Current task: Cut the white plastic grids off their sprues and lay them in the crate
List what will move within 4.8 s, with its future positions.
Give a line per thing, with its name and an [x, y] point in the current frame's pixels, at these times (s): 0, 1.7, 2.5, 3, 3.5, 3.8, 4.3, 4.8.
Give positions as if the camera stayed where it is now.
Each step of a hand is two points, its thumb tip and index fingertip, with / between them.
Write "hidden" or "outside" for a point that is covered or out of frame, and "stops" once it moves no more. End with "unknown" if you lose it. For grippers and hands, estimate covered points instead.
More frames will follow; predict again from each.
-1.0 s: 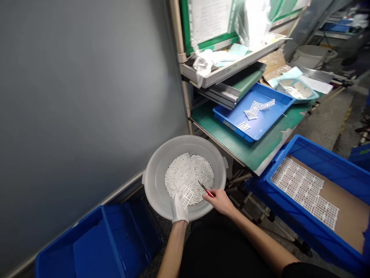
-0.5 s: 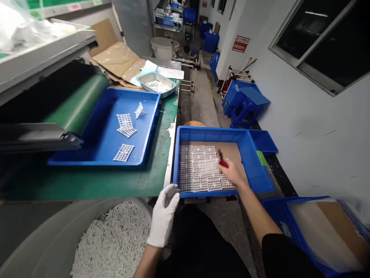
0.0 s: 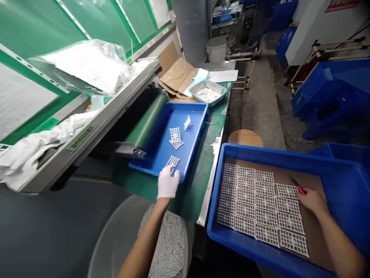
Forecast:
red-handled cutters: hidden outside outside outside [318, 175] [301, 174] [288, 171] [292, 203]
white plastic grid: [172, 163] outside outside [197, 258] [298, 175] [286, 174] [280, 177] [287, 180]
left hand: [178, 172]/[175, 168] outside unknown

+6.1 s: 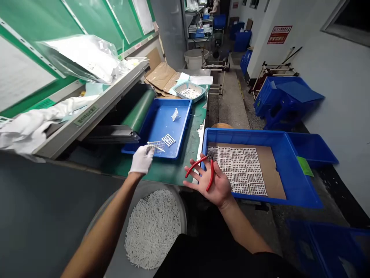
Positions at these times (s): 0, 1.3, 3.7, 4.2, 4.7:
red-handled cutters: [205, 166] outside [283, 170] [274, 178] [253, 188]
white plastic grid: [156, 145] outside [276, 175] [270, 184] [272, 190]
left hand: [153, 150]/[154, 150] outside [207, 162]/[205, 160] [172, 141]/[167, 137] [170, 147]/[159, 136]
right hand: [216, 161]/[201, 155] outside [278, 165]/[284, 170] [277, 175]/[279, 184] unknown

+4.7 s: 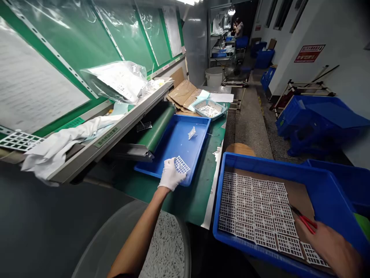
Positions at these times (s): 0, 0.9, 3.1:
red-handled cutters: [292, 254] outside outside
white plastic grid: [182, 165] outside outside
left hand: [187, 174]/[176, 159] outside unknown

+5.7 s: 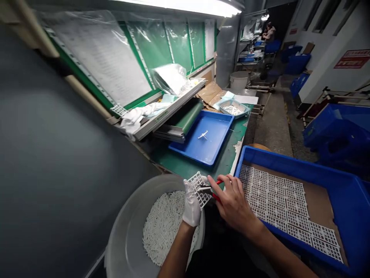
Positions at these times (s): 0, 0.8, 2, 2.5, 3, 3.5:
red-handled cutters: [213, 189] [166, 241] [267, 216] [344, 200] [319, 204] [243, 164]
white plastic grid: [199, 189] outside [251, 214] [330, 201] [312, 205] [328, 188]
white plastic grid: [203, 135] [203, 135] [203, 135] [203, 135] [200, 133] [211, 155]
left hand: [187, 178]/[207, 177] [124, 251]/[153, 248] unknown
right hand: [220, 194]/[209, 178] [171, 238]/[173, 230] [255, 214]/[254, 217] [335, 201]/[343, 206] [322, 208]/[322, 211] [249, 171]/[247, 158]

